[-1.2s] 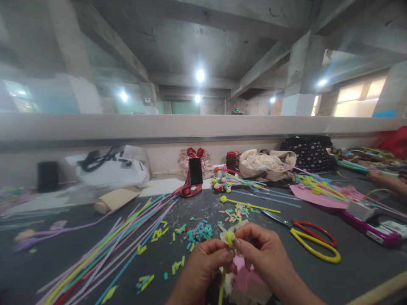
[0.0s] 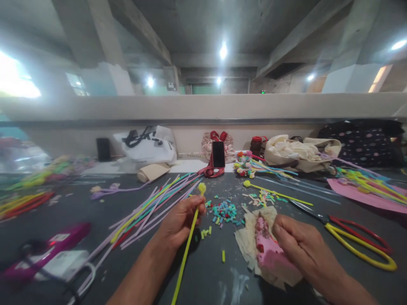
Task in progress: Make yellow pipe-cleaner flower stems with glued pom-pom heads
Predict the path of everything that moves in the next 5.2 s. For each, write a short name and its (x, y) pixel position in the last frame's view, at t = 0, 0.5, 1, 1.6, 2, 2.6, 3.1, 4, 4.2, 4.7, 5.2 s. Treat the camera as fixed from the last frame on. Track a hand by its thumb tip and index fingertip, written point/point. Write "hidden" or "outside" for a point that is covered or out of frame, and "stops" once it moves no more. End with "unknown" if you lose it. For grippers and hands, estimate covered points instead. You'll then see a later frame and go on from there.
yellow pipe-cleaner stem with pom-pom head: (189, 242) (170, 251) (151, 252) (155, 251) (164, 246) (207, 248) (245, 240) (243, 245) (244, 247) (241, 244) (244, 253)
short yellow pipe-cleaner piece: hidden hidden hidden hidden (191, 213) (222, 212) (252, 211) (251, 226) (253, 230) (248, 226) (257, 239)
left hand: (205, 199)/(203, 201) (186, 190)/(186, 191) (162, 182)/(162, 185) (168, 185)/(169, 186) (180, 188)/(182, 191) (224, 220)/(222, 222) (251, 213)/(249, 226) (249, 223)/(247, 232) (251, 226)/(250, 235) (250, 226)/(248, 230) (258, 235)/(251, 240)
right hand: (274, 226)/(289, 250) (244, 251)/(241, 257) (196, 244)/(192, 251) (181, 232)/(180, 237) (193, 224)/(193, 225) (234, 246)/(237, 254) (253, 219)/(250, 209) (254, 228)/(254, 230) (257, 233)/(256, 233) (261, 211)/(256, 216) (294, 254)/(297, 252)

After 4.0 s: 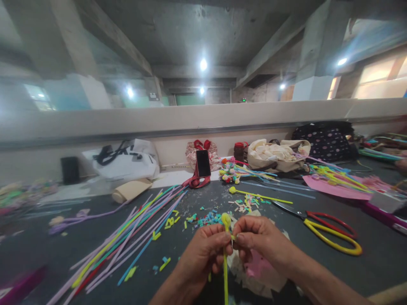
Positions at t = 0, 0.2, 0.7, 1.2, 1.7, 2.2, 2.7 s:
yellow pipe-cleaner stem with pom-pom head: (226, 261) (227, 262) (223, 260) (228, 270) (225, 278) (227, 272) (227, 260)
pink hot glue gun: (256, 264) (256, 264) (256, 264) (260, 258) (262, 251) (281, 218) (293, 200)
short yellow pipe-cleaner piece: (233, 238) (234, 242) (230, 239) (241, 250) (239, 246) (238, 243) (236, 239)
left hand: (231, 234)/(230, 245) (232, 238)/(232, 247) (232, 238)/(231, 242) (241, 246)/(235, 252) (238, 253)/(235, 256) (238, 253)/(236, 255) (239, 238)/(234, 246)
right hand: (235, 240)/(236, 242) (237, 245)/(238, 245) (241, 221)/(237, 226) (276, 259)/(279, 257) (285, 258)/(281, 257) (291, 222)/(289, 223) (302, 217)/(287, 213)

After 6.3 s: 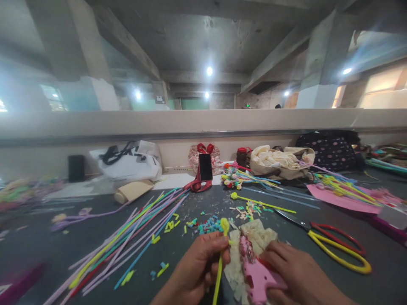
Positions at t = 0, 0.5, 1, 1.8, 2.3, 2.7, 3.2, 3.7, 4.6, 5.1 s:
yellow pipe-cleaner stem with pom-pom head: (220, 264) (237, 276) (234, 278) (232, 269) (235, 288) (245, 289) (251, 285) (250, 285) (232, 282) (233, 281)
pink hot glue gun: (258, 274) (266, 288) stops
short yellow pipe-cleaner piece: (230, 242) (248, 262) (244, 263) (245, 249) hidden hidden hidden hidden hidden hidden
left hand: (229, 240)/(226, 255) (249, 260)/(242, 275) (247, 259)/(247, 273) (238, 244)/(241, 260) (246, 273)/(254, 293) (246, 283)/(254, 302) (247, 286)/(251, 304) (247, 284)/(251, 302) (241, 264)/(243, 286) (243, 264)/(245, 284)
right hand: (274, 292)/(264, 273) (253, 268)/(252, 272) (247, 264)/(250, 272) (250, 249)/(252, 258) (264, 251)/(267, 263) (262, 265)/(264, 275) (262, 272)/(259, 279) (262, 274)/(260, 279) (260, 280)/(242, 245) (257, 277)/(242, 255)

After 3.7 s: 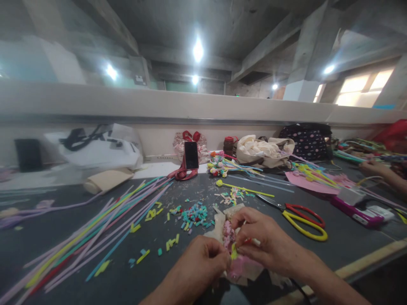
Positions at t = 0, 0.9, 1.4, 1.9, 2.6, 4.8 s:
yellow pipe-cleaner stem with pom-pom head: (229, 261) (211, 261) (212, 260) (214, 249) (214, 244) (127, 270)
left hand: (226, 261)/(229, 275) (221, 244)/(222, 263) (223, 244)/(224, 261) (220, 229)/(222, 245) (215, 223)/(222, 231) (150, 202)/(148, 205)
right hand: (240, 250)/(238, 255) (237, 256)/(223, 227) (235, 253)/(222, 236) (238, 234)/(229, 211) (211, 235)/(216, 252) unknown

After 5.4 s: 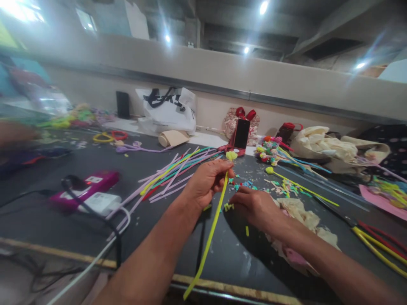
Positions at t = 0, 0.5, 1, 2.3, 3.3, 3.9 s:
yellow pipe-cleaner stem with pom-pom head: (215, 224) (217, 229) (220, 226) (265, 218) (271, 231) (271, 232)
short yellow pipe-cleaner piece: (231, 206) (239, 210) (242, 209) (282, 209) (294, 214) hidden
left hand: (235, 164)/(232, 171) (239, 166)/(236, 173) (242, 170)/(239, 179) (276, 207)/(265, 217) (285, 209)/(273, 222) (278, 204)/(272, 219)
right hand: (238, 204)/(231, 207) (246, 207)/(243, 209) (245, 210)/(239, 205) (278, 215)/(274, 217) (281, 212)/(278, 221) (324, 214)/(317, 215)

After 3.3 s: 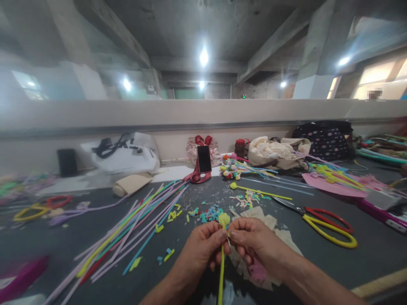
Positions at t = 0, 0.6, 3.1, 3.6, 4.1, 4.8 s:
yellow pipe-cleaner stem with pom-pom head: (223, 258) (223, 260) (225, 241) (223, 241) (216, 239) (237, 256)
pink hot glue gun: (257, 271) (257, 271) hidden hidden (261, 243) (259, 265)
left hand: (230, 230)/(227, 246) (225, 226)/(225, 244) (226, 220)/(229, 233) (225, 221)/(228, 236) (219, 215)/(221, 233) (242, 236)/(243, 262)
right hand: (229, 233)/(231, 243) (261, 220)/(259, 223) unknown

